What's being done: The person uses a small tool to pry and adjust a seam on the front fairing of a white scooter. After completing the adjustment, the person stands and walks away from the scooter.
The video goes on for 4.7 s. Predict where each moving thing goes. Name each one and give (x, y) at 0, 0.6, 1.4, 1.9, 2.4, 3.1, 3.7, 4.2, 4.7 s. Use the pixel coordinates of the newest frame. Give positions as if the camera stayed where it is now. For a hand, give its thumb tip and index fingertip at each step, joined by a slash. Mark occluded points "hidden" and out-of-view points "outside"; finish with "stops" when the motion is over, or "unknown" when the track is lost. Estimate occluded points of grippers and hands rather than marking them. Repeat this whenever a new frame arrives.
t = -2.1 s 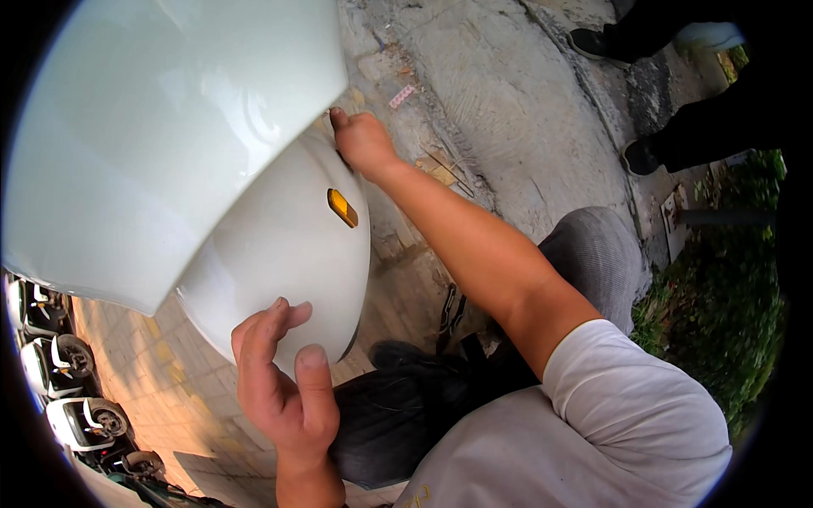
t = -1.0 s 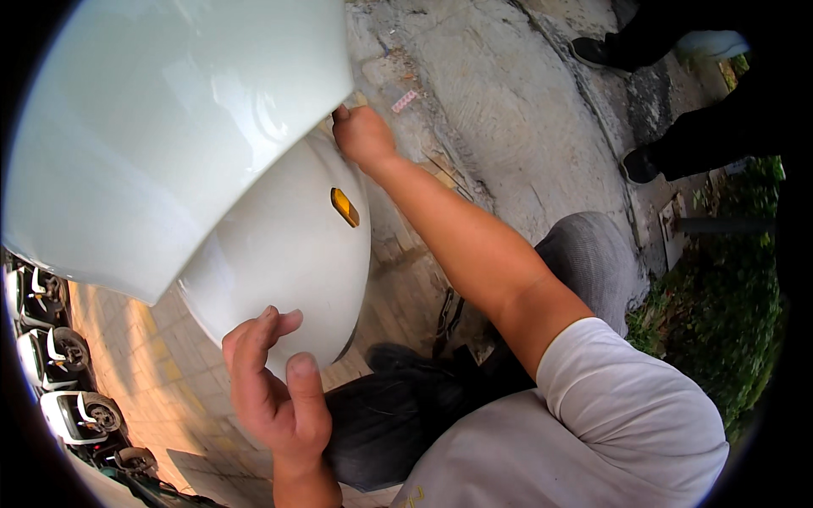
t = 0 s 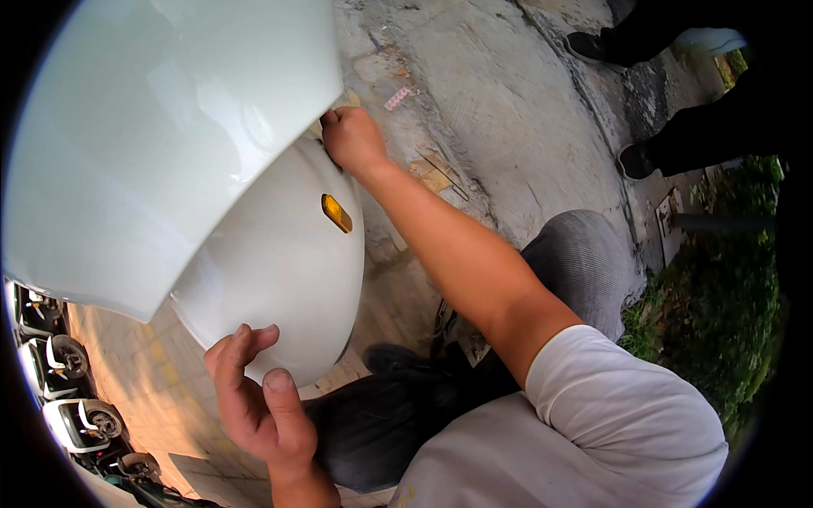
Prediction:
small metal prying tool: (324, 121) (342, 129) (328, 127) (343, 132) (327, 123) (341, 130) (333, 124) (338, 144) (344, 147)
left hand: (277, 370)/(240, 326) (262, 369)/(223, 325) (269, 386)/(233, 340) (259, 356)/(224, 317) (268, 372)/(232, 330) (263, 355)/(229, 312) (262, 380)/(225, 337) (266, 355)/(229, 311) (287, 363)/(248, 319)
right hand: (325, 114)/(330, 132) (325, 116)/(345, 128) (330, 113)/(332, 130) (325, 113)/(342, 132) (328, 108)/(334, 129) (325, 120)/(346, 131) (329, 112)/(333, 126) (325, 111)/(339, 137) (331, 129)/(335, 152)

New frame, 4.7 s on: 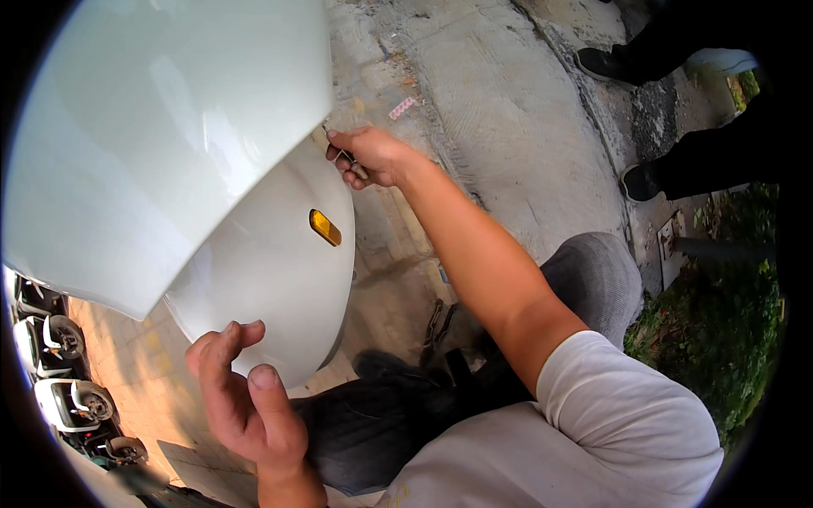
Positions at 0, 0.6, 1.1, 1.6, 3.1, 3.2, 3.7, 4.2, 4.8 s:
dark metal pliers: (436, 330) (436, 330) (430, 341) (448, 247) (466, 233) (471, 228) (466, 147) (480, 121) hidden
small metal prying tool: (346, 155) (431, 269) hidden hidden hidden hidden hidden hidden hidden
thin metal rods: (446, 188) (446, 188) (446, 188) (448, 190) (417, 241) (419, 237) (409, 224) (396, 208) (544, 283)
left hand: (268, 368)/(235, 324) (344, 375)/(317, 324) (338, 371)/(312, 331) (351, 350)/(328, 306) (377, 174)/(376, 171) (338, 144)/(343, 142) (300, 124)/(308, 121) (370, 124)/(379, 130) (455, 87)/(436, 46)
right hand: (334, 137)/(337, 160) (432, 290)/(430, 285) (434, 321)/(429, 309) (440, 210)/(449, 209) (408, 257)/(410, 254) (402, 259)/(406, 257) (365, 193)/(372, 201) (370, 171)/(370, 176) (448, 228)/(459, 238)

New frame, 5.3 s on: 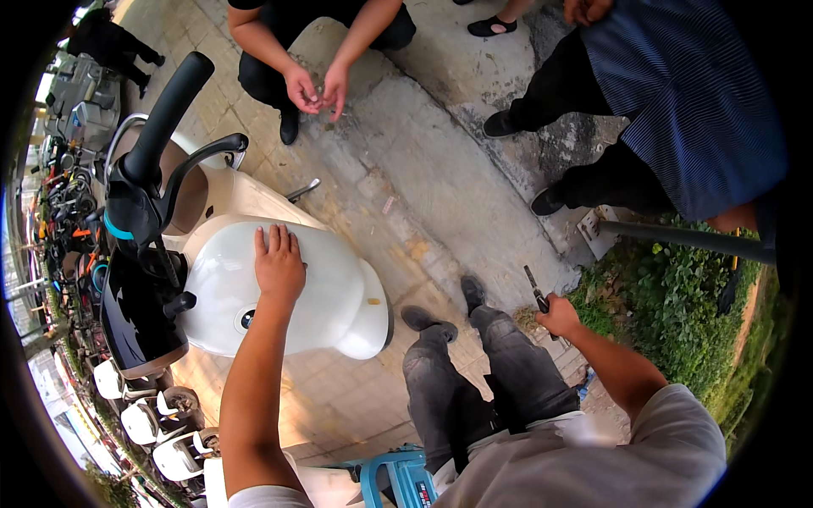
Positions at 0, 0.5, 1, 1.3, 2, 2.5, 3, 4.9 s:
dark metal pliers: (540, 300) (517, 258) (474, 238) (500, 176) (613, 349) (548, 415) (401, 489) (571, 412)
thin metal rods: (561, 338) (527, 321) (478, 280) (511, 248) hidden hidden hidden hidden
left hand: (302, 263)/(290, 233) (352, 263)/(331, 238) (357, 266)/(339, 241) (329, 262)/(313, 231) (426, 369)/(421, 361) (436, 483)/(445, 482) (469, 461)/(476, 458) (417, 471)/(416, 463)
right hand: (537, 316)/(549, 308) (513, 289)/(519, 294) (470, 264)/(475, 269) (503, 230)/(511, 236) (603, 339)/(611, 340) (572, 336)/(585, 329) (470, 358)/(482, 341) (556, 344)/(567, 343)

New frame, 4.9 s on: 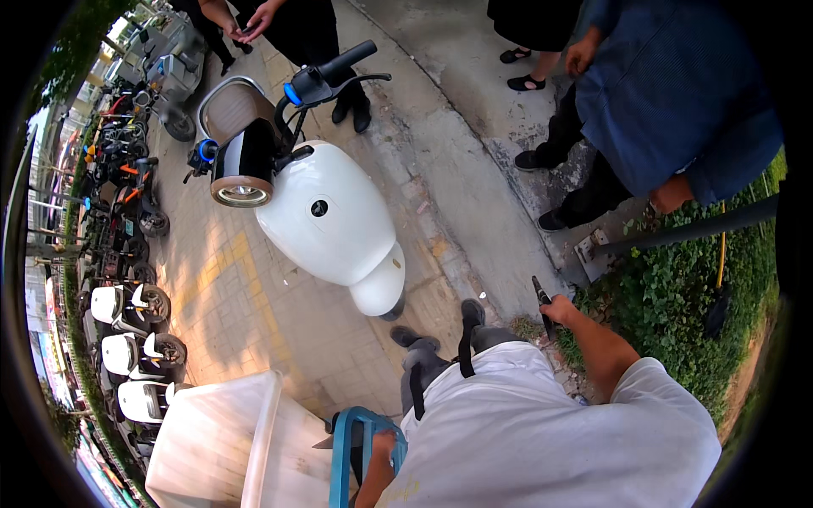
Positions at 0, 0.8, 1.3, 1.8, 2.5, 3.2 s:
dark metal pliers: (542, 301) (544, 334) (518, 338) (510, 348) (528, 340) (535, 343)
left hand: (394, 435)/(395, 428) (509, 469)/(509, 465) (567, 471)/(569, 467) (525, 491)/(529, 487) (505, 479)/(509, 476) (527, 469)/(528, 465)
right hand: (540, 309)/(551, 314) (545, 344)/(556, 332) (509, 345)/(515, 332) (507, 353)/(513, 341) (529, 347)/(538, 339) (533, 353)/(542, 341)

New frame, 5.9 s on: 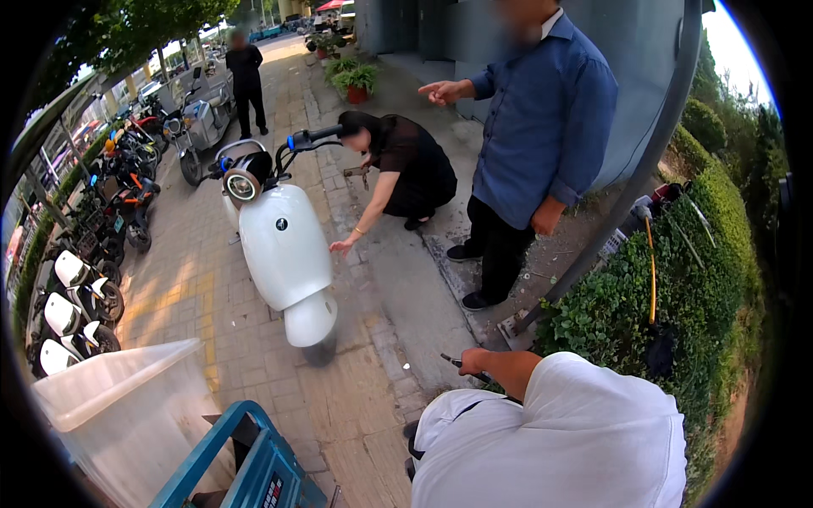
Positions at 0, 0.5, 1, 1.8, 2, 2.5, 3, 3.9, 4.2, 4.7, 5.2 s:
dark metal pliers: (462, 366) (438, 358) (457, 351) (455, 352) (465, 352) (457, 319) (358, 360) outside stops
thin metal rods: hidden hidden hidden hidden hidden hidden hidden outside outside (403, 504) outside
right hand: (462, 374)/(472, 368) (441, 367)/(450, 362) (456, 367)/(465, 359) (452, 376)/(464, 366) (459, 375)/(474, 366) (424, 346)/(436, 337) (345, 392)/(340, 380) outside outside outside (391, 465)/(385, 453)

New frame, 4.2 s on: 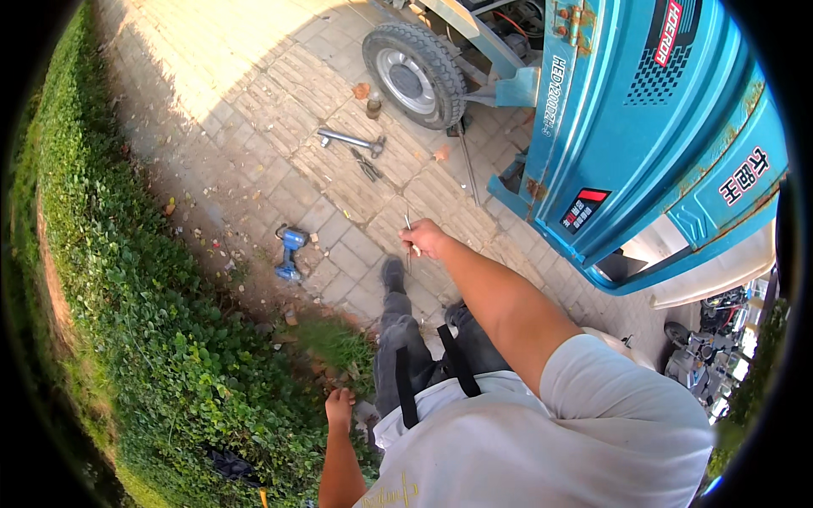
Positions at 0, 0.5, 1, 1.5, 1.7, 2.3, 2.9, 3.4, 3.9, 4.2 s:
thin metal rods: (410, 241) (421, 232) (377, 198) (377, 198) hidden hidden hidden hidden hidden hidden
left hand: (345, 387)/(350, 389) (354, 381)/(359, 382) (345, 348)/(348, 351) (398, 294)/(388, 296) (482, 274)/(469, 275) (578, 291)/(570, 286) (612, 301)/(606, 298) (629, 325)/(624, 321) (650, 311)/(647, 308) (664, 295)/(661, 291)
right hand: (401, 234)/(402, 238) (407, 225)/(414, 227) (476, 308)/(482, 309) (504, 360)/(491, 365) (549, 374)/(527, 372) (566, 396)/(554, 394) (613, 428)/(605, 439) (604, 430)/(602, 434) (606, 425)/(598, 431) (611, 413)/(603, 418)

